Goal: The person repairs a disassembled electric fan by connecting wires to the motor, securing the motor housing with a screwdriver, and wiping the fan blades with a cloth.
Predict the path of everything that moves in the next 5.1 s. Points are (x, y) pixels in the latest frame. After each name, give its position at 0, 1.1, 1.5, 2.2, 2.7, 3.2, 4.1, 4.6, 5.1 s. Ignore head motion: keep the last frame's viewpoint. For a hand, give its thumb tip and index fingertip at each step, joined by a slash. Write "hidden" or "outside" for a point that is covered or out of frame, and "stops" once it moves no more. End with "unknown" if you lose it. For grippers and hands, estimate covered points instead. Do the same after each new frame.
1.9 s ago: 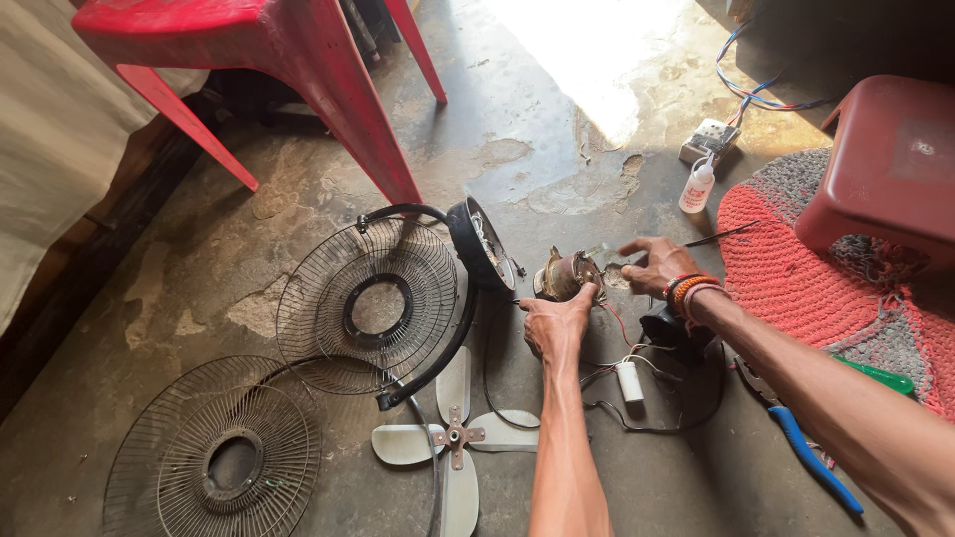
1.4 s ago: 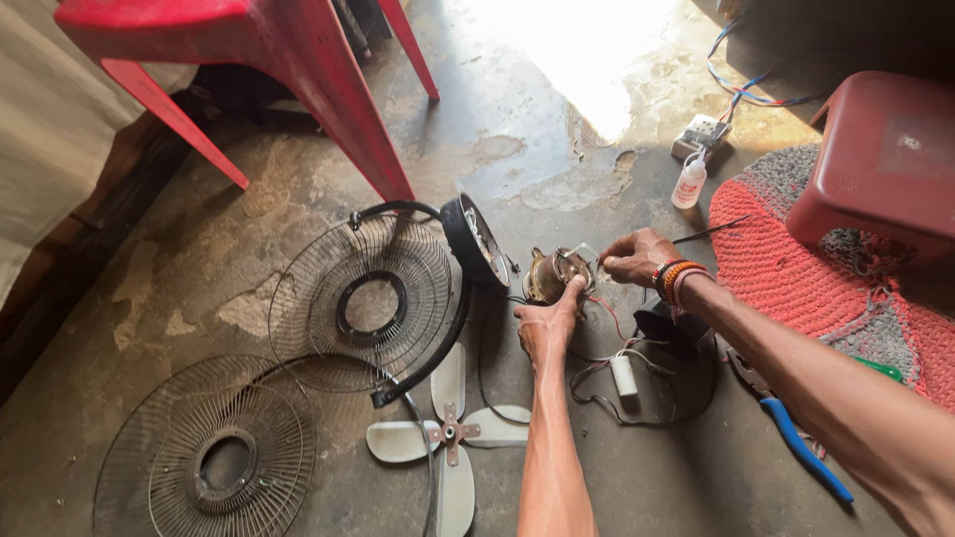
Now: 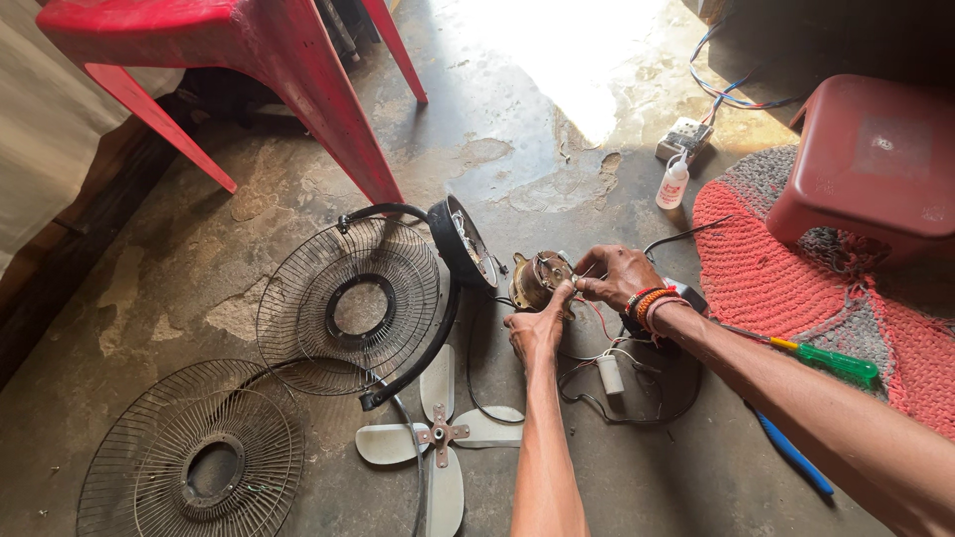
right hand: (580, 283)/(582, 272) (575, 278)/(590, 292) (575, 280)/(588, 283) (578, 280)/(590, 277) (576, 275)/(588, 285) (579, 278)/(592, 285) (577, 279)/(589, 287) (577, 281)/(592, 281) (580, 281)/(590, 293)

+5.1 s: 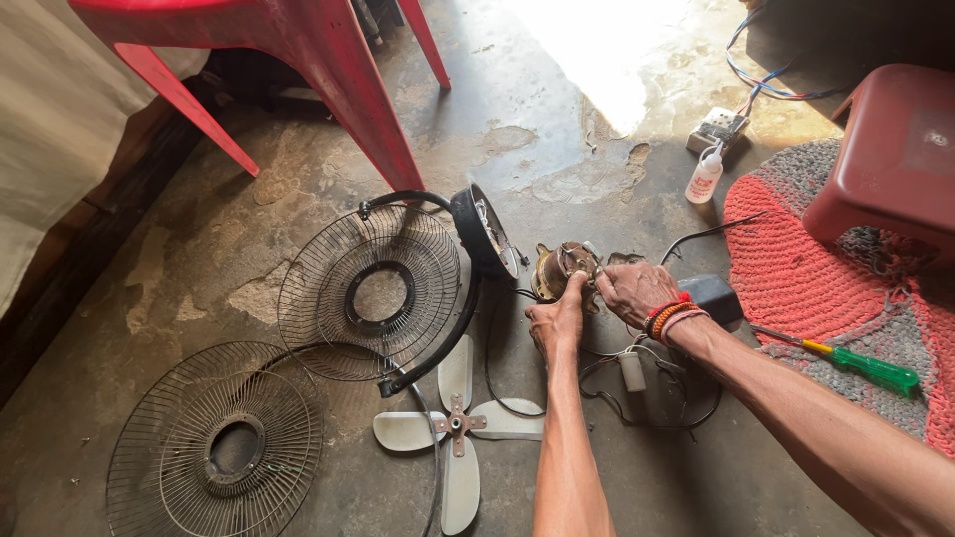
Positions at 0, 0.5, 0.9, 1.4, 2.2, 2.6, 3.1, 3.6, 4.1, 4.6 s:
black plastic motor cover: (706, 300) (706, 300) (706, 300) (706, 300) (706, 300) (706, 300) (706, 300) (696, 311) (670, 275) (591, 252)
left hand: (582, 273)/(538, 312) (583, 273)/(536, 313) (584, 273)/(536, 314) (584, 274)/(535, 313) (583, 274)/(535, 314) (583, 274)/(532, 314) (582, 273)/(536, 313) (584, 269)/(525, 312) (588, 293)/(578, 314) (544, 267)/(531, 276)
right hand: (602, 275)/(612, 288) (600, 277)/(614, 279) (601, 273)/(616, 277) (602, 274)/(614, 288) (599, 276)/(611, 279) (601, 276)/(613, 279) (600, 273)/(611, 287) (713, 346)/(686, 278) (670, 303)/(659, 232) (595, 284)/(597, 202)

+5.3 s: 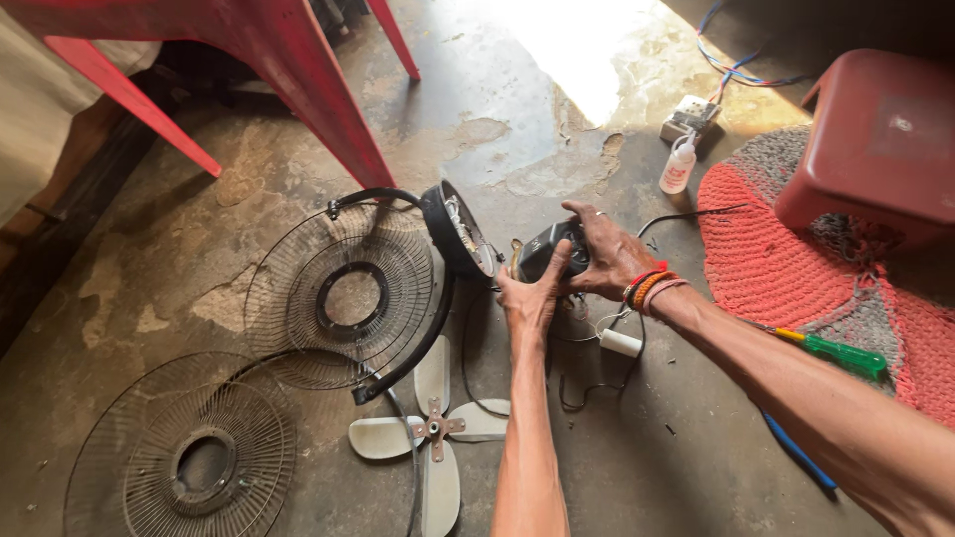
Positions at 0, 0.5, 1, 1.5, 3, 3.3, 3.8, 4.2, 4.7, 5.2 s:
metal fan motor with wires and capacitor: (522, 263) (560, 293) (568, 287) (570, 294) (250, 489) (258, 495) outside outside outside outside
black plastic motor cover: (554, 252) (566, 256) (589, 275) (585, 284) (246, 455) (244, 462) (198, 518) outside outside (201, 530)
round wire front fan grille: (193, 459) (193, 459) (193, 459) (193, 459) outside outside outside outside stops
left hand: (566, 252)/(499, 270) (545, 258)/(534, 264) (572, 287)/(544, 261) (566, 297)/(549, 262) outside outside outside outside outside/(51, 530) (41, 511)/(44, 499)
right hand: (557, 286)/(566, 202) (600, 229)/(574, 254) (615, 266)/(603, 235) (614, 279)/(604, 246) (255, 432)/(288, 411) (245, 438)/(290, 410) (190, 498)/(253, 456) outside/(200, 482) outside/(205, 473) (212, 521)/(255, 465)

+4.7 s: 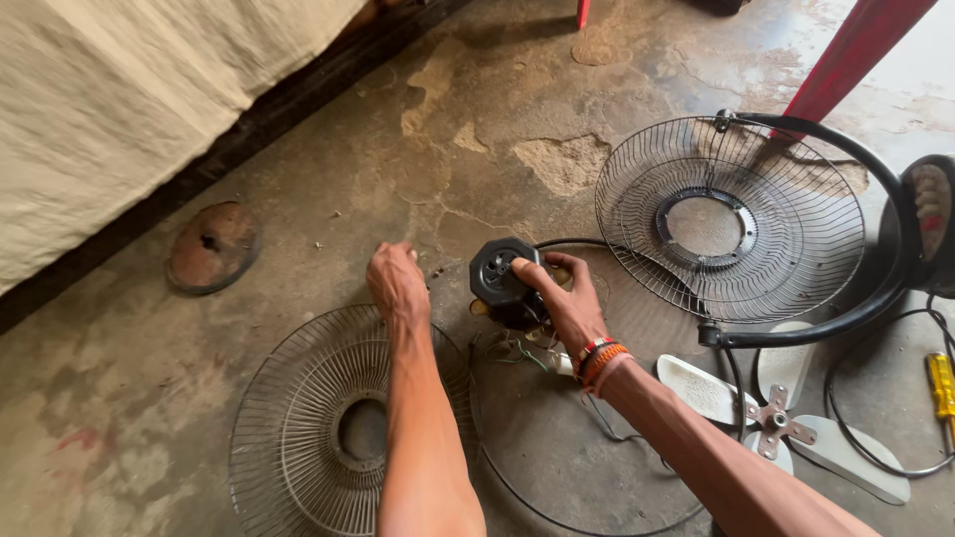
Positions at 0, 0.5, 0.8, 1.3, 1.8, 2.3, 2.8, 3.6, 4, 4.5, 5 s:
metal fan motor with wires and capacitor: (507, 310) (532, 324) (570, 320) (567, 325) (567, 310) (563, 310) (547, 309) (539, 315) stops
black plastic motor cover: (509, 279) (534, 295) (566, 289) (563, 294) (564, 279) (559, 276) (552, 280) (549, 291) (552, 292) stops
small metal screw: hidden (450, 224) (565, 274) (554, 282) (558, 265) (553, 263) (552, 268) (554, 281) (556, 285) (563, 291) (565, 289)
left hand: (406, 258)/(404, 252) (448, 223)/(449, 218) (557, 278)/(561, 265) (553, 274)/(554, 263) (534, 263)/(523, 252) (539, 283)/(547, 281) (540, 292)/(538, 282) (540, 305)/(534, 300) (549, 307)/(544, 301) (566, 310)/(528, 307) (562, 309)/(530, 305)
right hand: (522, 265)/(548, 259) (557, 289)/(567, 278) (580, 279)/(591, 268) (574, 277)/(598, 268) (583, 270)/(592, 265) (578, 259)/(583, 255) (588, 251)/(585, 263) (561, 279)/(563, 271) (567, 288)/(560, 278) (577, 296)/(571, 287) (576, 296)/(573, 285)

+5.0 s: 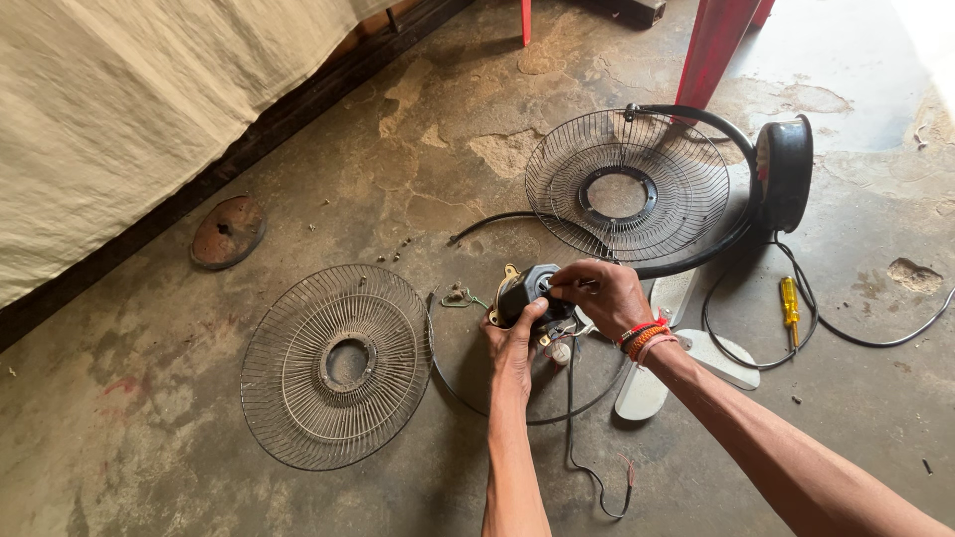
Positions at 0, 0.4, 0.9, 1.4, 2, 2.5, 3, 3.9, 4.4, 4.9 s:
metal fan motor with wires and capacitor: (521, 312) (519, 312) (520, 312) (521, 312) (521, 316) (515, 314) (519, 316) (580, 296) (548, 314) (542, 314)
black plastic motor cover: (536, 292) (535, 295) (535, 293) (534, 289) (534, 291) (526, 288) (527, 292) (589, 270) (549, 287) (541, 286)
yellow screwdriver: (789, 307) (789, 307) (789, 307) (789, 307) (789, 307) (789, 307) (789, 307) (801, 287) (671, 253) (576, 229)
small metal screw: (546, 285) (544, 289) (545, 286) (541, 283) (539, 284) (530, 279) (530, 284) (588, 260) (550, 276) hidden
left hand: (542, 305)/(507, 300) (541, 309)/(503, 305) (539, 308)/(506, 304) (526, 307)/(506, 306) (527, 307)/(507, 303) (515, 306)/(501, 304) (517, 306)/(506, 304) (573, 282)/(561, 278) (536, 296)/(531, 289) (528, 295)/(525, 289)
right hand: (557, 292)/(554, 281) (556, 296)/(552, 286) (556, 288)/(556, 278) (551, 293)/(551, 274) (540, 285)/(533, 261) (544, 280)/(536, 272) (536, 282)/(535, 273) (766, 287)/(799, 274) (656, 257)/(652, 240) (561, 234)/(569, 187)

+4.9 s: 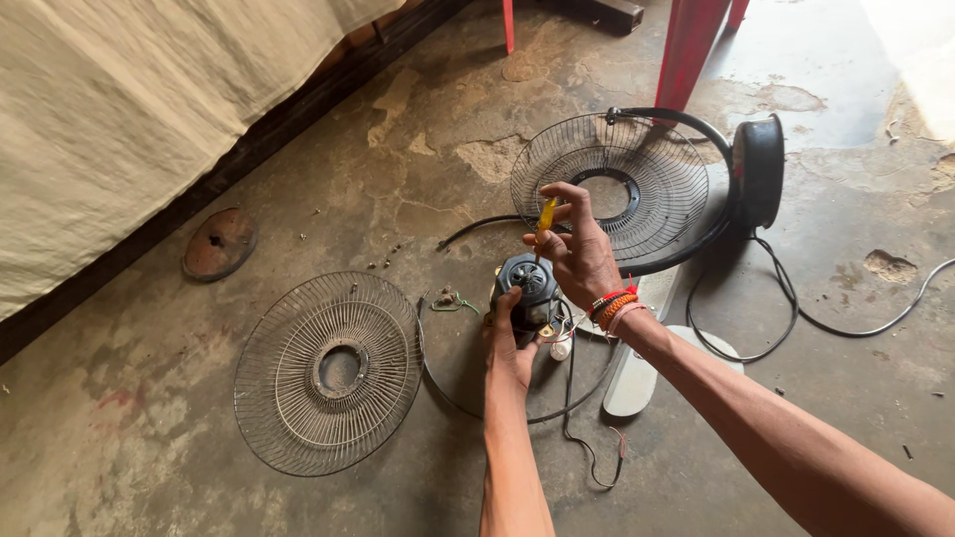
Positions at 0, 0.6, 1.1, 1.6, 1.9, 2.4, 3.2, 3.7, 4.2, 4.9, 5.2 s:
yellow screwdriver: (545, 224) (528, 226) (526, 233) (520, 236) (518, 234) (516, 237) (496, 244) (501, 238) (505, 258) stops
right hand: (543, 234)/(548, 187) (534, 237)/(529, 194) (532, 242)/(523, 207) (519, 247)/(518, 212) (518, 242)/(513, 205) (517, 246)/(510, 210) (495, 260)/(489, 225) (493, 247)/(502, 225) (495, 247)/(502, 220) (498, 255)/(521, 234) (520, 247)/(527, 234)

